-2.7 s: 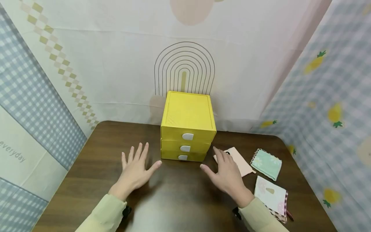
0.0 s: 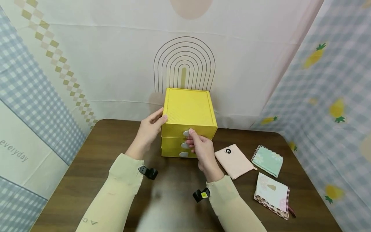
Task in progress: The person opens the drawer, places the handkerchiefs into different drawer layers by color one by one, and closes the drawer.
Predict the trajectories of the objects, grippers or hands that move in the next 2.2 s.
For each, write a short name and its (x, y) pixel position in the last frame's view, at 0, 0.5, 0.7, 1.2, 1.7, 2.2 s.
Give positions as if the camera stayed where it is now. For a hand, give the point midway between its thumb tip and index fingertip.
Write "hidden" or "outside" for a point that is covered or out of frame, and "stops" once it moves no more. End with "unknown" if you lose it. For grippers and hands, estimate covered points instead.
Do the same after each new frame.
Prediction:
yellow drawer with white handle: (188, 131) (189, 134) (189, 136) (190, 145) (189, 151) (190, 151)
right hand: (189, 134) (190, 138) (190, 140) (191, 154) (190, 162) (192, 163)

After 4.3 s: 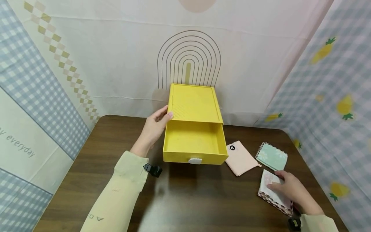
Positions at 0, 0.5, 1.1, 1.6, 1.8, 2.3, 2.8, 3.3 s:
white handkerchief with checkered trim: (274, 193) (275, 193) (274, 191) (274, 192) (273, 193) (271, 181) (270, 159) (272, 133)
right hand: (271, 177) (272, 178) (270, 179) (269, 181) (270, 182) (274, 173) (275, 152) (273, 123)

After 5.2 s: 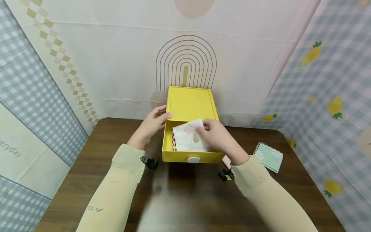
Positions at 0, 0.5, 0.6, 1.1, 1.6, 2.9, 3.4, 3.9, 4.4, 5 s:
yellow drawer with white handle: (193, 154) (193, 154) (193, 154) (193, 154) (193, 154) (192, 154) (193, 153) (192, 148) (192, 141) (192, 134)
white handkerchief with checkered trim: (190, 137) (191, 138) (192, 138) (198, 135) stops
right hand: (199, 131) (203, 134) (203, 132) (205, 130) (205, 134) (194, 164) (194, 163) (193, 156) (193, 148) (193, 139)

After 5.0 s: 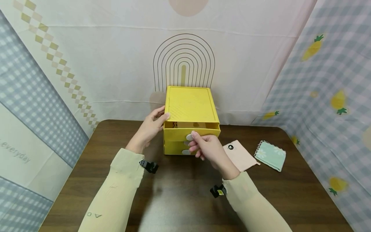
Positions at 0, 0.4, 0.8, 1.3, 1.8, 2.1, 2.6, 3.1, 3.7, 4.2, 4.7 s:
yellow drawer with white handle: (184, 145) (184, 145) (184, 145) (184, 145) (184, 145) (188, 141) (188, 141) (189, 141) (188, 142) (188, 146) (189, 152)
right hand: (192, 140) (192, 133) (191, 132) (191, 133) (191, 142) (191, 145) (189, 143) (189, 143) (189, 144) (190, 150) (191, 160)

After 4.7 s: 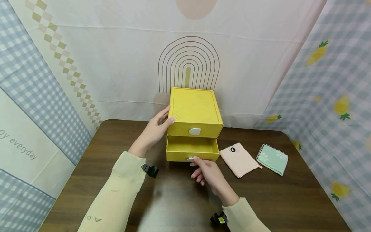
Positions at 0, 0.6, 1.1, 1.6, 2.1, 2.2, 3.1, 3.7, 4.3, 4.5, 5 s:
yellow drawer with white handle: (192, 153) (193, 160) (193, 162) (192, 163) (193, 165) stops
right hand: (194, 161) (194, 172) (195, 177) (193, 180) (194, 181) (194, 181) (219, 181) (248, 161) (249, 161) (249, 161) (247, 166)

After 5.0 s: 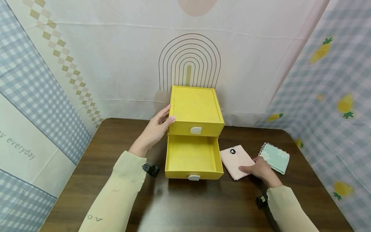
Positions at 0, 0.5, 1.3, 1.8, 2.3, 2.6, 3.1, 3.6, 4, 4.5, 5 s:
pink handkerchief with black emblem: (238, 162) (238, 162) (238, 162) (244, 157) (253, 153) (256, 148) (245, 147) (209, 148) (194, 151) (189, 153) (191, 154)
right hand: (248, 165) (248, 164) (250, 162) (254, 152) (262, 149) (265, 141) (256, 134) (217, 137) (201, 142) (196, 144) (198, 145)

